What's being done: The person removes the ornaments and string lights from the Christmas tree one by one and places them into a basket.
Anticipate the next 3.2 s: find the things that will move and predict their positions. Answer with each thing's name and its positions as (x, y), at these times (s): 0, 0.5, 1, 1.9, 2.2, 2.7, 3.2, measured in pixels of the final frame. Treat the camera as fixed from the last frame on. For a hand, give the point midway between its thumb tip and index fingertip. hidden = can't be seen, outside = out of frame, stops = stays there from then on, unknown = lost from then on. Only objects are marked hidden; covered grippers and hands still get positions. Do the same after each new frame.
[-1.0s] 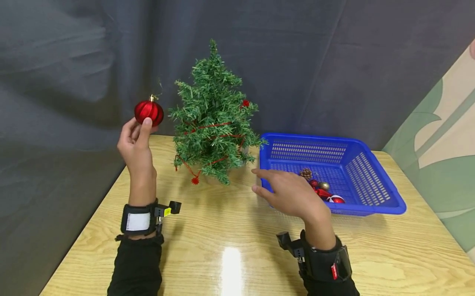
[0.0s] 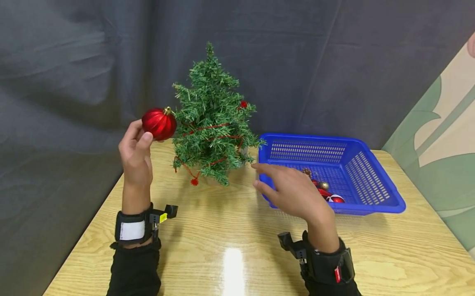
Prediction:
large red ribbed ball ornament: (159, 123) (199, 150) (222, 167) (225, 171) (226, 173) (239, 188) (279, 177)
left hand: (157, 128) (198, 147) (222, 165) (224, 170) (227, 172) (238, 190) (232, 187)
right hand: (257, 176) (252, 161) (241, 166) (272, 166) (275, 173) (276, 167) (299, 152)

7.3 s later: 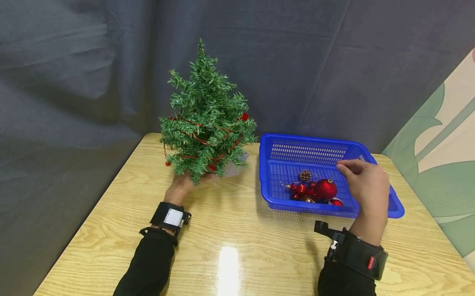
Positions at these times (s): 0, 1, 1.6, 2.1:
large red ribbed ball ornament: (326, 189) (336, 178) (337, 165) (337, 152)
small artificial Christmas tree: (206, 122) (200, 120) (203, 120) (196, 121)
red string lights with battery box: (211, 145) (204, 144) (207, 144) (201, 146)
right hand: (345, 163) (353, 154) (324, 147) (251, 159)

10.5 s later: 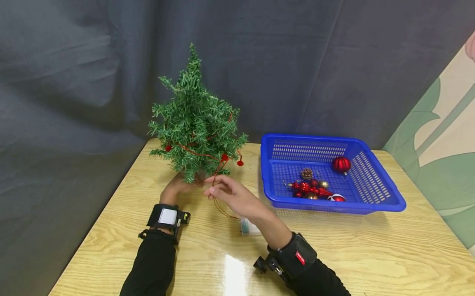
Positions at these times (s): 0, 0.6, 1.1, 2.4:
red string lights with battery box: (217, 173) (224, 167) (226, 168) (224, 175)
left hand: (209, 183) (201, 176) (203, 174) (207, 179)
right hand: (214, 185) (234, 178) (245, 177) (228, 176)

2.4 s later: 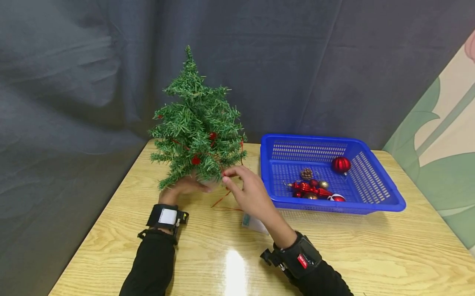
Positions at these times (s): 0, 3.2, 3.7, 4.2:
red string lights with battery box: (223, 175) (237, 159) (237, 160) (231, 172)
right hand: (228, 176) (246, 164) (245, 168) (235, 181)

